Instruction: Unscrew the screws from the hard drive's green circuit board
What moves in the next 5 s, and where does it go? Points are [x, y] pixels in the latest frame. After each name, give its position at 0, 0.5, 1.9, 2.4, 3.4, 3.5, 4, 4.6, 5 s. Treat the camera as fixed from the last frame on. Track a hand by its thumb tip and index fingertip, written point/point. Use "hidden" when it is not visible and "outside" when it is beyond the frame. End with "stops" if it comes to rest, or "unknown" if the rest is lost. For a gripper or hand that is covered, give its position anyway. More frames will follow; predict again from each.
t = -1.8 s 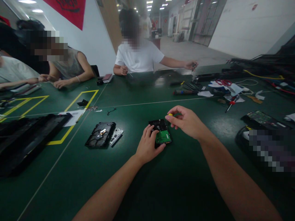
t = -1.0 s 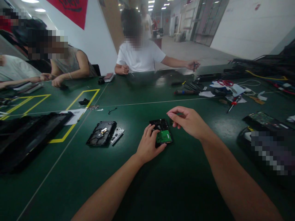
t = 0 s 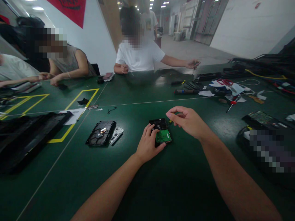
right hand: [167, 114]/[167, 115] [169, 113]/[167, 113] [168, 114]/[167, 115] [169, 113]/[170, 113] [167, 114]/[169, 114] [167, 113]/[170, 113] [170, 112]/[168, 113] [172, 112]/[166, 111] [168, 112]/[170, 110]

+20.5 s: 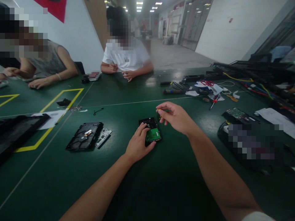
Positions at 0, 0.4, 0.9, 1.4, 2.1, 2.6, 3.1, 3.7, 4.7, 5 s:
small yellow and black screwdriver: [159, 117] [159, 116] [157, 118] [158, 119] [157, 121] [162, 115] [169, 129] [171, 130] stops
left hand: [154, 142]/[151, 130] [154, 142]/[151, 128] [155, 143]/[152, 126] [155, 143]/[152, 127] [155, 143]/[151, 127] [155, 147]/[153, 129] [160, 163]/[157, 143] stops
right hand: [158, 111]/[156, 110] [159, 110]/[157, 111] [155, 113]/[155, 112] [153, 115]/[159, 114] [154, 116]/[158, 114] [160, 113]/[161, 108] [165, 133]/[170, 121] [166, 135]/[170, 123] [167, 138]/[173, 124] [168, 137]/[172, 123]

